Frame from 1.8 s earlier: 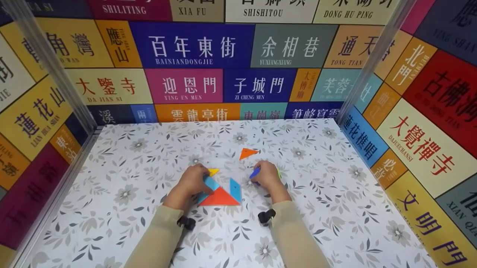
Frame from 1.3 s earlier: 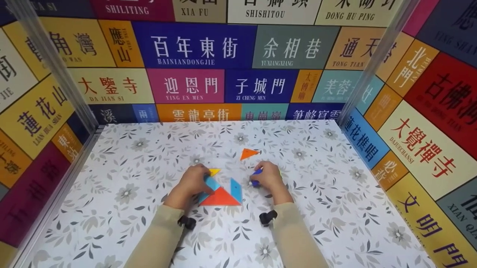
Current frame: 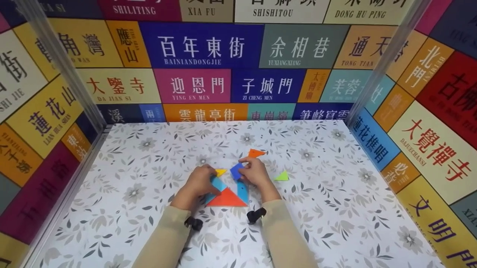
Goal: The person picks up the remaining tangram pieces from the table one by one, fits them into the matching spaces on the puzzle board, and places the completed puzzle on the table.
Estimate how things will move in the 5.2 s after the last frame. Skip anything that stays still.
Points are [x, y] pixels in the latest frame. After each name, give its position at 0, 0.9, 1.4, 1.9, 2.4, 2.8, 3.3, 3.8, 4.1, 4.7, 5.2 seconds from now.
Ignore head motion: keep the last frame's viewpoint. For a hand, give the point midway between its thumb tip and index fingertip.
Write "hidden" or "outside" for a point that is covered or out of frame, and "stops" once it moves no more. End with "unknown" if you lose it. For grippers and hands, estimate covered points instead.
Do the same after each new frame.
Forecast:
dark blue square tangram piece: [237, 171] [228, 176] stops
right hand: [244, 162] [233, 166] [231, 167] [232, 168] [233, 169] [233, 169] [233, 169] [236, 167] [239, 164] [252, 157] [271, 160]

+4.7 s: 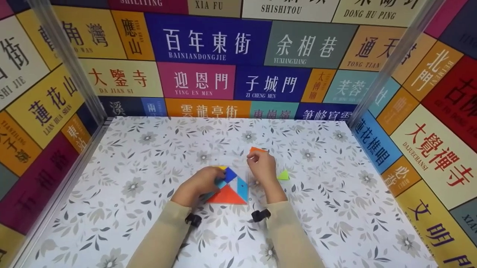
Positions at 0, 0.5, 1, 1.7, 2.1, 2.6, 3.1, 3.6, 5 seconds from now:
small lime green tangram triangle: [283, 176] hidden hidden hidden hidden hidden hidden hidden [259, 168]
right hand: [253, 155] [272, 159] [285, 164] [284, 170] [283, 172] [280, 172] [281, 171] [284, 168] [265, 160]

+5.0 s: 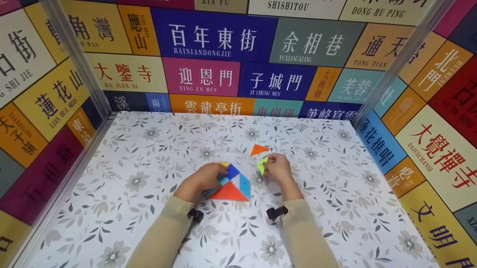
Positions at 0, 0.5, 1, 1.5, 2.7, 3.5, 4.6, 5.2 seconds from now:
small lime green tangram triangle: [262, 165] [253, 167] [245, 171] [239, 175] [235, 180] stops
left hand: [230, 177] [230, 177] [230, 177] [230, 177] [229, 177] [229, 177] [234, 181] [241, 178]
right hand: [268, 158] [260, 159] [251, 163] [245, 168] [240, 171] [242, 171] [245, 171] [254, 162]

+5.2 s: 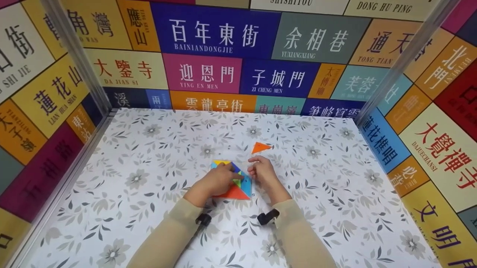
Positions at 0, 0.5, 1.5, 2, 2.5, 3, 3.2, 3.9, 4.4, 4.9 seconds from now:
orange tangram triangle: [259, 147] [259, 147] [259, 147] [258, 148] [258, 147] [259, 150] [261, 153] [262, 155] [264, 156] [265, 157]
right hand: [255, 160] [271, 145] [266, 141] [261, 148] [262, 150] [264, 150] [264, 151] [267, 151] [270, 152] [272, 154]

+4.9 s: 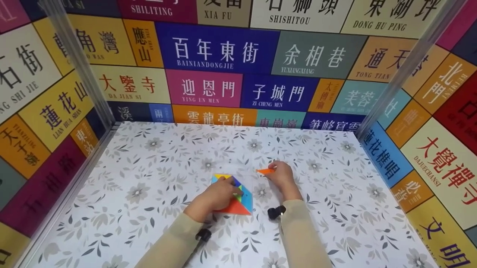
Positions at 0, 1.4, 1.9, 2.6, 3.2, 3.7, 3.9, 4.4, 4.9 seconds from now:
orange tangram triangle: [266, 171] [272, 181] [272, 180] [267, 178] [259, 176] [253, 178] [249, 179] [246, 180] [245, 181]
right hand: [272, 168] [276, 176] [277, 173] [271, 167] [264, 166] [258, 168] [254, 168] [250, 170] [249, 171]

